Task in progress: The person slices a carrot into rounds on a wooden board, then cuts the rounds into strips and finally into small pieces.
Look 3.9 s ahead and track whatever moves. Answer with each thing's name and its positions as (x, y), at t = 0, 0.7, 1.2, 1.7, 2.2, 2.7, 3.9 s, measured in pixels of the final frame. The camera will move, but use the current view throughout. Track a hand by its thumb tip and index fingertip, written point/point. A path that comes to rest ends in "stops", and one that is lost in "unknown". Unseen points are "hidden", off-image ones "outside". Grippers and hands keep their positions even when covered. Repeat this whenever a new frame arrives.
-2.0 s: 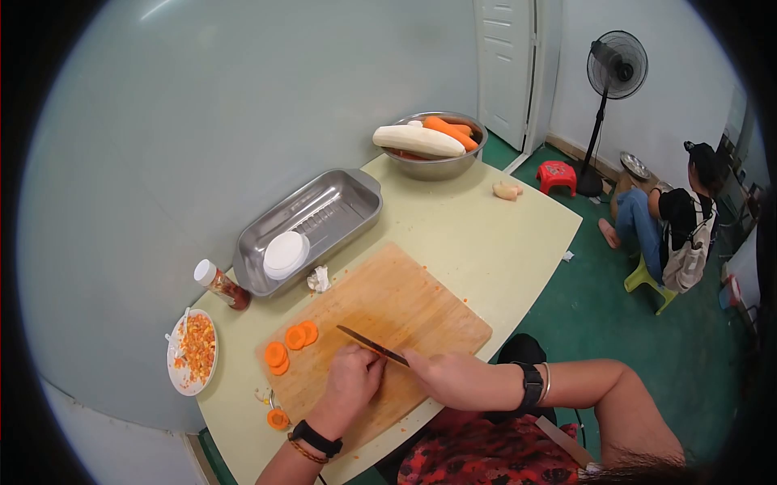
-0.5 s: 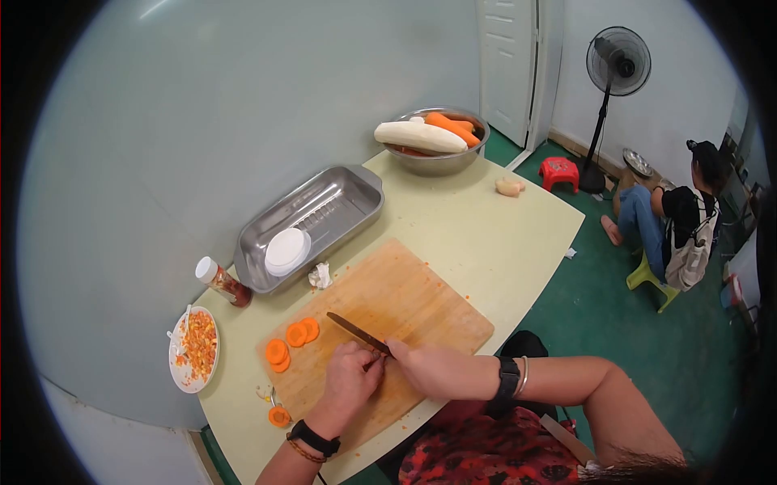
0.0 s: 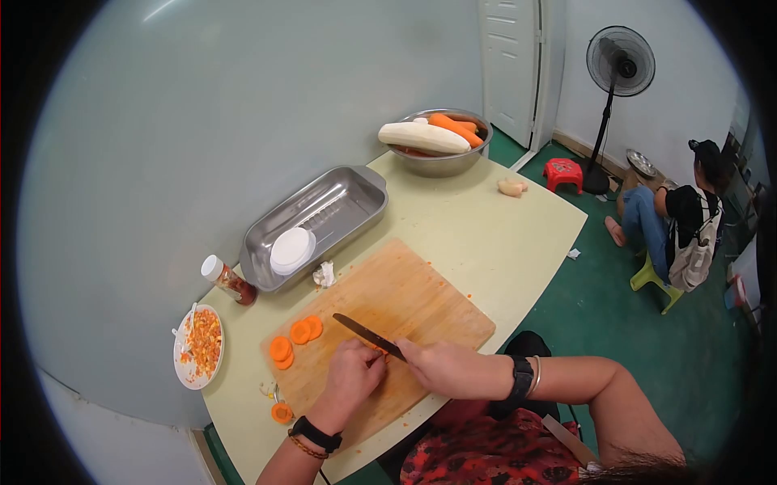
black kitchen knife: (380, 342) (379, 333) (378, 344) (372, 337) (376, 344) (364, 345) (361, 349)
right hand: (413, 365)/(403, 346) (409, 356)/(403, 339) (415, 367)/(400, 341) (399, 356)/(389, 337) (409, 368)/(395, 341) (399, 370)/(383, 346) (396, 372)/(394, 362)

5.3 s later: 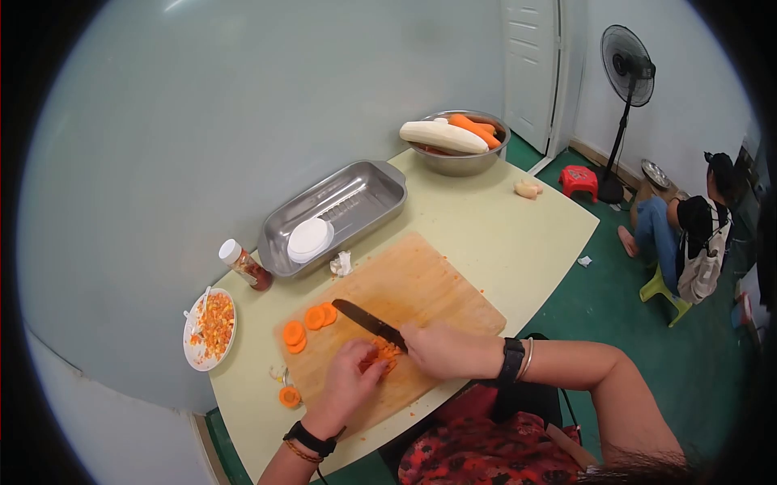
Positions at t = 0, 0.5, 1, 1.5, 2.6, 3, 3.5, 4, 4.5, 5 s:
black kitchen knife: (381, 329) (379, 339) (374, 332) (367, 336) (361, 336) (371, 341) (363, 342) (370, 335) (369, 344) (365, 340)
right hand: (412, 346)/(413, 341) (411, 359)/(413, 351) (405, 351)/(408, 346) (398, 359)/(399, 351) (391, 357)/(391, 349) (404, 358)/(407, 352) (395, 365)/(396, 358) (405, 356)/(410, 348) (404, 366)/(406, 356) (388, 359)/(390, 349)

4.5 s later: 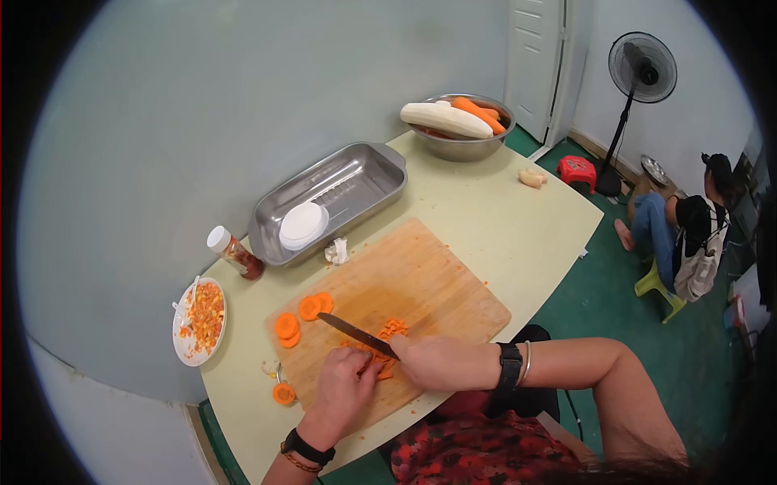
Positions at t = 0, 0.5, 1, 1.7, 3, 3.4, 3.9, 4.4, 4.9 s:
right hand: (407, 363)/(409, 353) (389, 356)/(391, 344) (408, 366)/(410, 356) (389, 359)/(389, 349) (406, 368)/(408, 357) (408, 360)/(413, 352) (406, 362)/(409, 353) (398, 359)/(402, 351) (402, 369)/(405, 361)

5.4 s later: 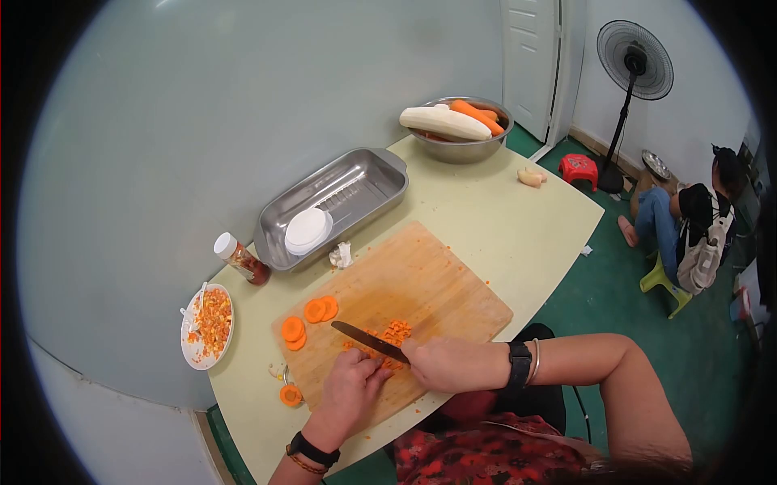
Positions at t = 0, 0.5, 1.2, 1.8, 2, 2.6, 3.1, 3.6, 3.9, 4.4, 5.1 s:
black kitchen knife: (380, 346) (371, 337) (366, 343) (379, 329) (387, 334) (380, 315) (416, 297) (425, 307) (424, 310) (397, 322) (385, 321)
left hand: (388, 374)/(380, 364) (388, 374)/(380, 366) (388, 372)/(381, 362) (386, 375)/(379, 364) (379, 373)/(371, 362) (366, 331)/(358, 313) (355, 334)/(356, 323) (370, 349)/(365, 333) (333, 351)/(317, 321) (348, 341)/(344, 335) (343, 346)/(339, 345)
right hand: (417, 364)/(420, 358) (399, 359)/(405, 350) (399, 369)/(400, 356) (411, 346)/(411, 341) (420, 349)/(422, 343) (411, 336)/(406, 339) (437, 326)/(422, 308) (458, 346)/(444, 309) (460, 335)/(452, 322) (426, 320)/(429, 310) (413, 313)/(411, 310)

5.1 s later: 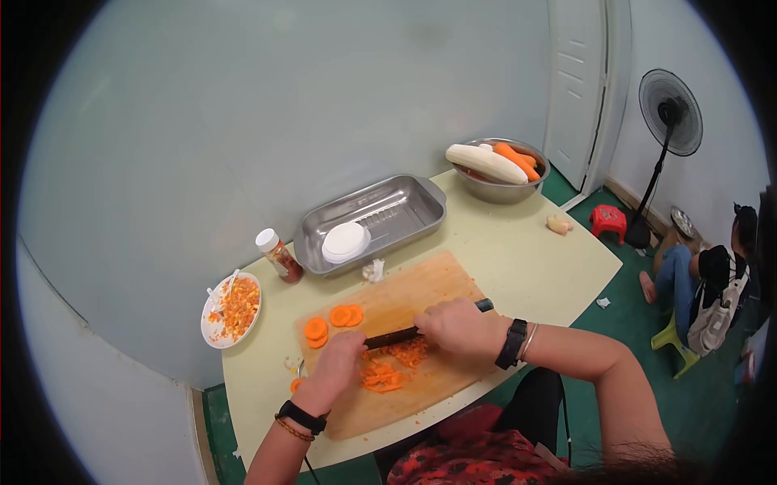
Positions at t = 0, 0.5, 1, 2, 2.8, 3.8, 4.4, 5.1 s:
black kitchen knife: (406, 335) (411, 336) (412, 340) (410, 338) (410, 332) (410, 332) (411, 332) (414, 313)
left hand: (362, 350)/(359, 349) (365, 352)/(365, 350) (371, 355)/(365, 356) (367, 352)/(363, 351) (370, 347)/(366, 346) (367, 350)/(364, 346) (373, 347)/(370, 336) (385, 331)/(379, 315)
right hand: (432, 332)/(430, 328) (443, 330)/(441, 327) (442, 337)/(442, 332) (441, 336)/(439, 332) (437, 329)/(436, 326) (439, 331)/(436, 328) (435, 329)/(440, 325) (451, 319)/(454, 319)

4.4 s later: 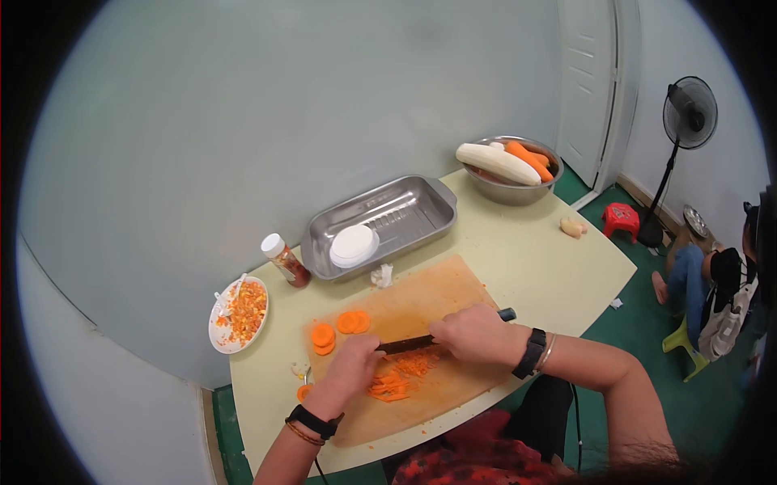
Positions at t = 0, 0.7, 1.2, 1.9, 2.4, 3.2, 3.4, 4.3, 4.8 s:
black kitchen knife: (419, 342) (422, 324) (423, 325) (412, 342) (410, 336) (411, 342) stops
left hand: (380, 356)/(377, 345) (392, 341)/(387, 325) (375, 337)/(353, 315) (376, 350)/(370, 346) (372, 349)/(367, 344) (376, 351)/(370, 348) stops
right hand: (443, 340)/(449, 335) (460, 330)/(464, 329) (458, 330)/(465, 329) (431, 338)/(441, 332) (429, 337)/(440, 332) (430, 340)/(440, 335) stops

